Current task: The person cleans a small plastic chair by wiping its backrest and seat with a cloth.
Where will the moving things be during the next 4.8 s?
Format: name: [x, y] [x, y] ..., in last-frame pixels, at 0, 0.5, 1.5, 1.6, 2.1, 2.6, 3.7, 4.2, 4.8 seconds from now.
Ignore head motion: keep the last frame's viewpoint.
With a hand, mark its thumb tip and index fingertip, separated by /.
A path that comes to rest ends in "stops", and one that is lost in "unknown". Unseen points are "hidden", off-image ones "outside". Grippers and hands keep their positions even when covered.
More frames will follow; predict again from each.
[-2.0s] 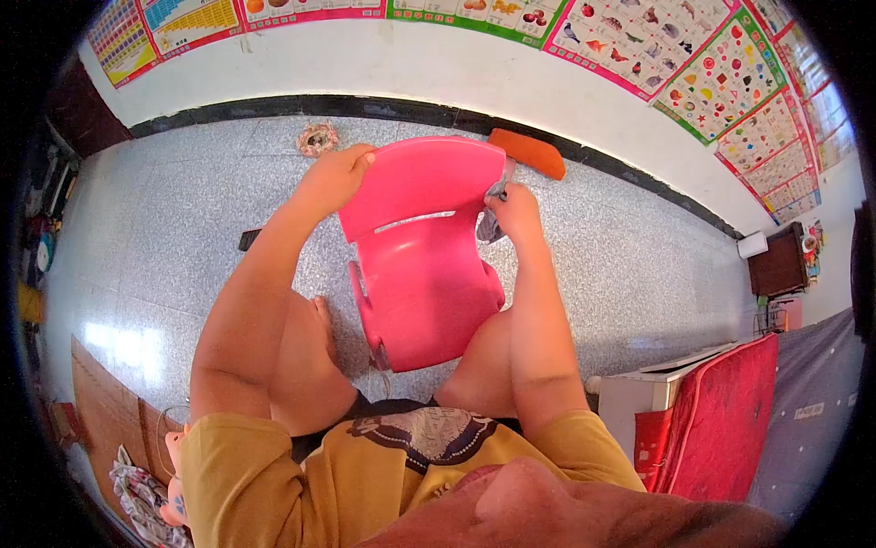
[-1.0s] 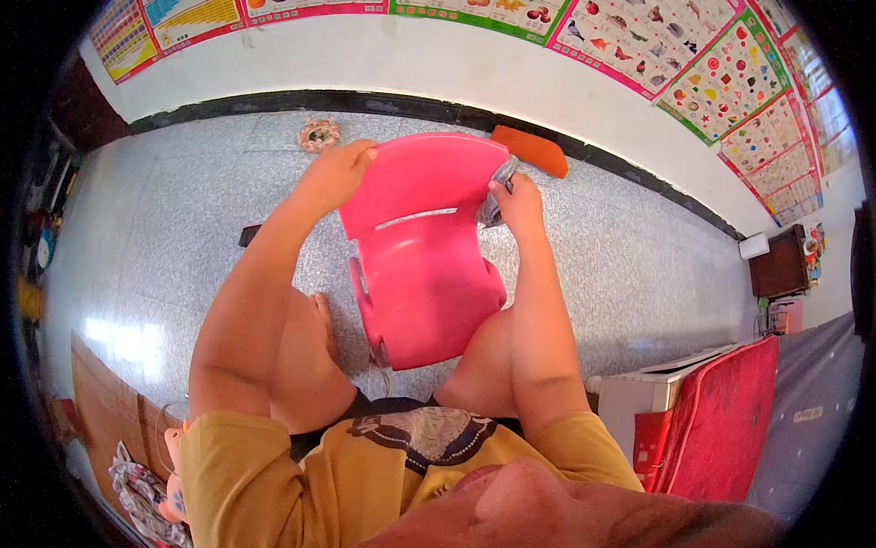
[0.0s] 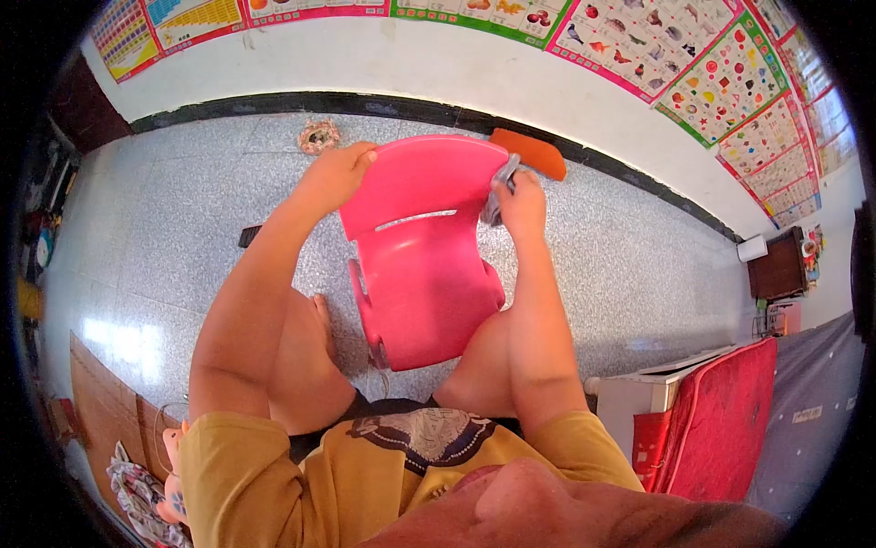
grey striped cloth: [500, 189] [491, 224] [486, 155] [485, 155] [466, 155] [395, 175] [355, 150] [336, 185] [379, 155]
left hand: [372, 154]/[376, 149] [373, 154]/[377, 148] [373, 155]/[376, 149] [372, 155]/[377, 149] [373, 153]/[375, 151] [372, 153]/[374, 150] [335, 152]/[356, 119] [341, 177]/[324, 180] [384, 160]/[368, 143]
right hand: [495, 184]/[507, 177] [486, 208]/[499, 202] [500, 172]/[500, 143] [497, 170]/[495, 141] [484, 170]/[477, 139] [421, 187]/[405, 157] [478, 170]/[491, 145] [478, 175]/[507, 140] [475, 176]/[505, 140]

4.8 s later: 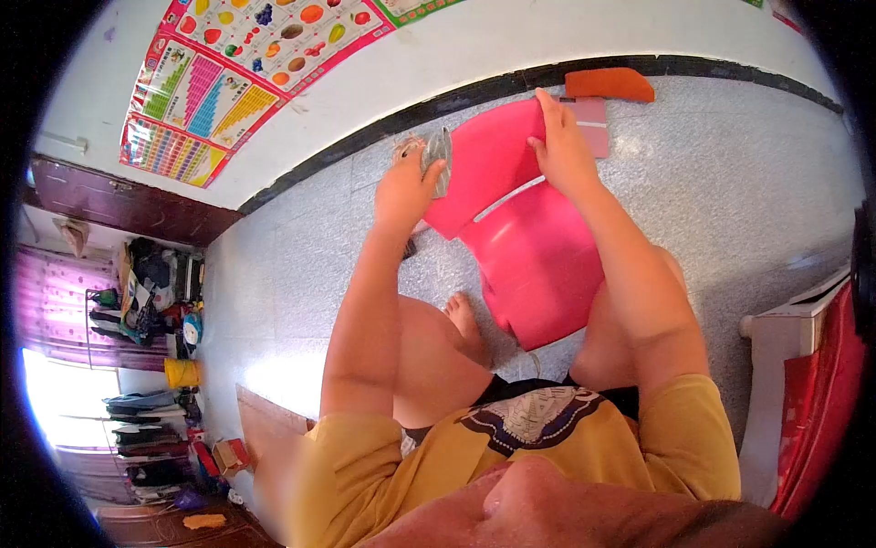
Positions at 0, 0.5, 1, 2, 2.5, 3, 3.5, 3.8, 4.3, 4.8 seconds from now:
grey striped cloth: [435, 159] [409, 209] [439, 256] [411, 231] [433, 240] [414, 223] [436, 246] [392, 209] [393, 166] [528, 98]
left hand: [440, 162]/[422, 152] [416, 214]/[411, 213] [454, 249]/[445, 248] [427, 220]/[420, 225] [448, 236]/[436, 243] [432, 220]/[416, 224] [449, 246]/[442, 233] [394, 194]/[393, 199] [395, 160]/[401, 152] [402, 165]/[401, 155]
right hand: [535, 138]/[542, 90] [534, 137]/[543, 90] [534, 138]/[542, 90] [535, 137]/[541, 88] [533, 135]/[541, 89] [532, 136]/[539, 90] [532, 136]/[540, 90] [534, 136]/[541, 89] [498, 157]/[503, 112] [530, 126]/[536, 91]

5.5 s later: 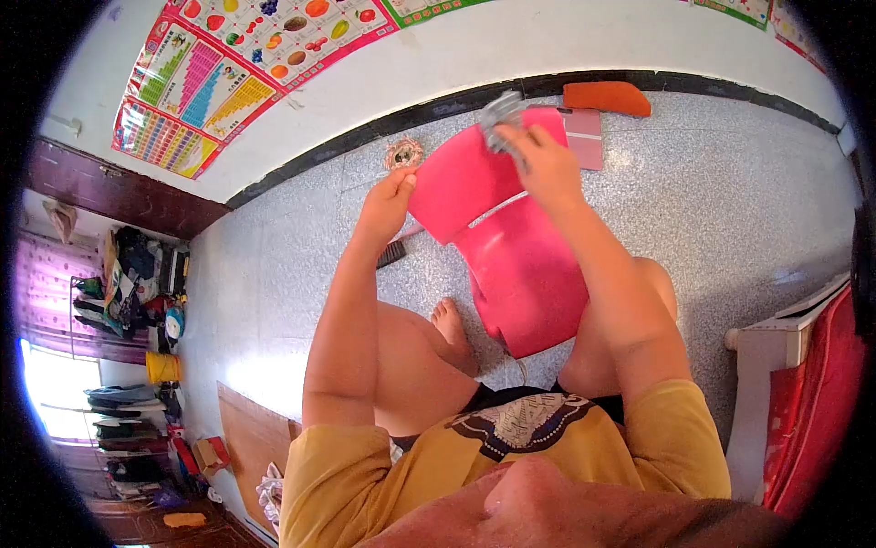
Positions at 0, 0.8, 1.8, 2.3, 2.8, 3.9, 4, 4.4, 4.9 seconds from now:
grey striped cloth: [502, 123] [519, 137] [538, 150] [468, 222] [521, 186] [500, 205] [477, 224] [528, 198] [559, 226]
left hand: [412, 178]/[418, 172] [413, 177]/[416, 171] [412, 176]/[416, 168] [412, 176]/[416, 168] [411, 175]/[415, 168] [413, 174]/[417, 166] [412, 175]/[417, 167] [412, 174]/[417, 165] [413, 139]/[420, 135]
right hand: [521, 155]/[503, 133] [528, 161]/[522, 138] [543, 170]/[534, 152] [477, 234]/[469, 227] [520, 199]/[521, 196] [498, 222]/[501, 220] [480, 243]/[482, 240] [526, 211]/[529, 204] [564, 233]/[562, 224]

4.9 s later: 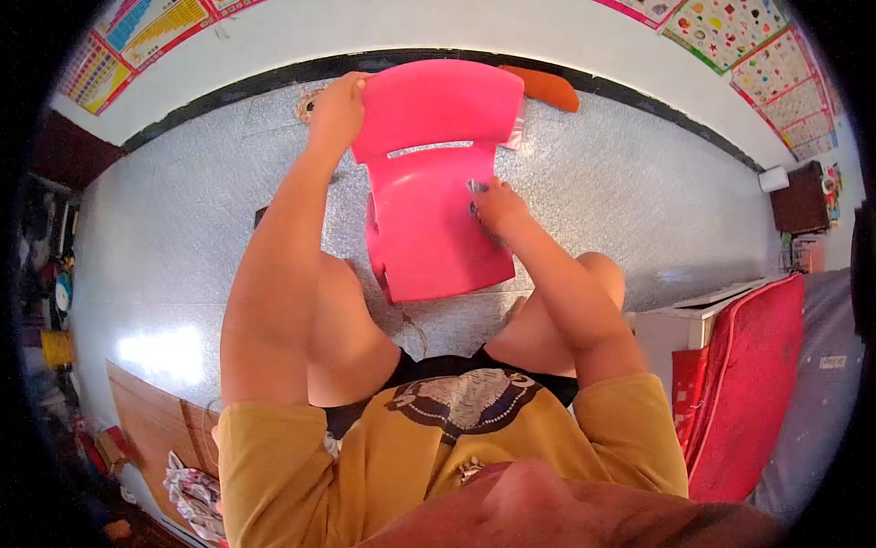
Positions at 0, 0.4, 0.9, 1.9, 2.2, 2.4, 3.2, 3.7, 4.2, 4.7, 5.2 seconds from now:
grey striped cloth: [478, 196] [441, 186] [464, 237] [473, 189] [465, 184] [452, 229] [406, 228] [381, 186] [407, 216] [422, 235] [474, 241]
left hand: [360, 80]/[367, 78] [402, 135]/[402, 107] [416, 236]/[386, 212] [416, 209]/[388, 186] [416, 208]/[388, 184] [415, 207]/[387, 185] [368, 205]/[366, 203] [367, 205]/[369, 205] [367, 205]/[369, 203] [370, 202]/[372, 204] [392, 209]/[372, 189]
right hand: [482, 204]/[480, 194] [453, 199]/[440, 188] [471, 234]/[467, 222] [483, 189]/[482, 169] [474, 189]/[476, 168] [461, 234]/[460, 215] [416, 236]/[407, 214] [389, 190]/[387, 167] [418, 218]/[413, 198] [434, 238]/[428, 219] [484, 242]/[483, 220]

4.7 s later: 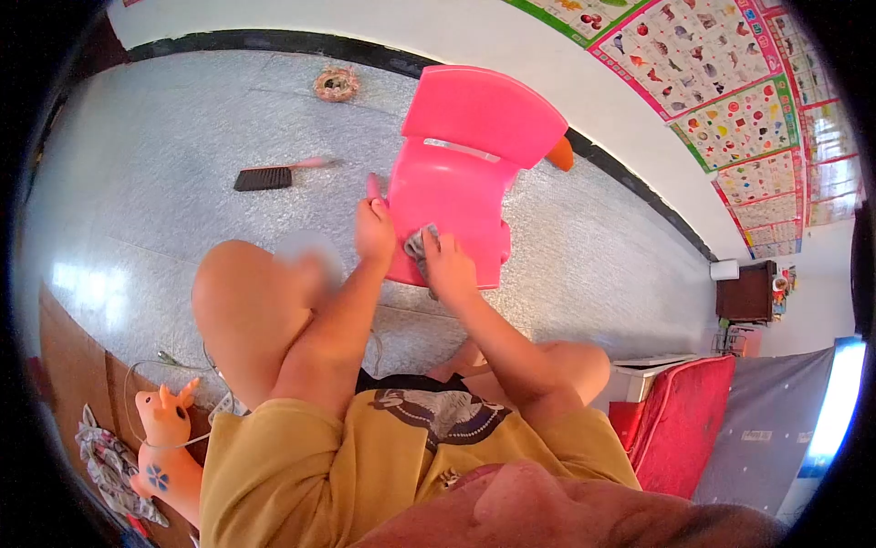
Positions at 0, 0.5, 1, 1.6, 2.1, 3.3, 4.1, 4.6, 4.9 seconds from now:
grey striped cloth: [420, 248] [465, 267] [482, 211] [474, 229] [445, 252] [442, 227] [468, 251] [456, 250] [484, 238]
left hand: [377, 200]/[376, 203] [399, 214]/[385, 189] [420, 230]/[404, 202] [418, 229]/[403, 202] [418, 228]/[403, 202] [419, 228]/[404, 201] [419, 230]/[405, 203] [424, 284]/[410, 231] [423, 307]/[412, 232]
right hand: [431, 254]/[429, 234] [475, 270]/[479, 249] [490, 211]/[497, 204] [489, 222]/[492, 217] [455, 253]/[461, 245] [450, 230]/[454, 220] [478, 253]/[475, 239] [469, 251]/[468, 244] [487, 244]/[486, 239]

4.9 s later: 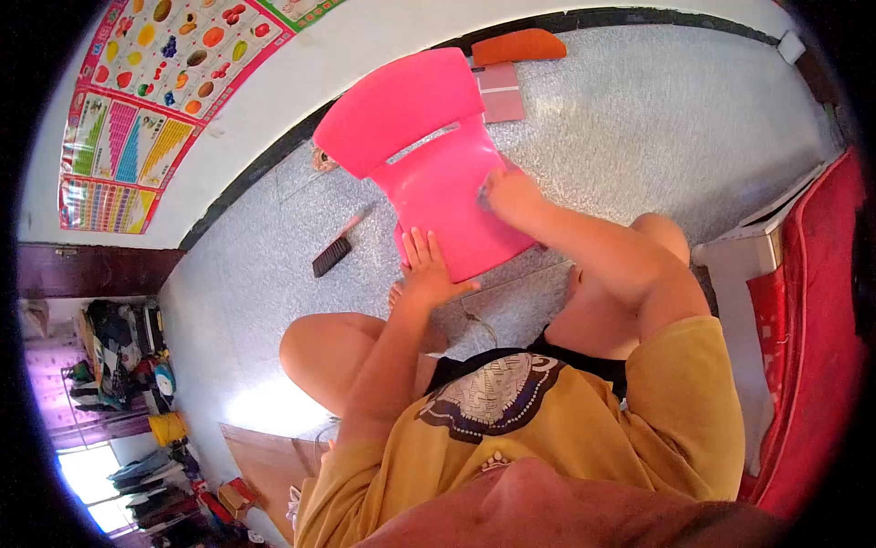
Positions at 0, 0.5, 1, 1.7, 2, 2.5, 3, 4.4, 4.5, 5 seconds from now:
grey striped cloth: [487, 193] [495, 181] [495, 177] [491, 179] [465, 237] [465, 231] [484, 190] [457, 240] [457, 241] [466, 217]
right hand: [492, 198]/[493, 192] [506, 182]/[504, 171] [510, 179]/[503, 165] [502, 180]/[501, 172] [477, 235]/[468, 226] [472, 232]/[472, 224] [492, 192]/[491, 183] [464, 242]/[462, 234] [468, 242]/[461, 231] [474, 217]/[472, 206]

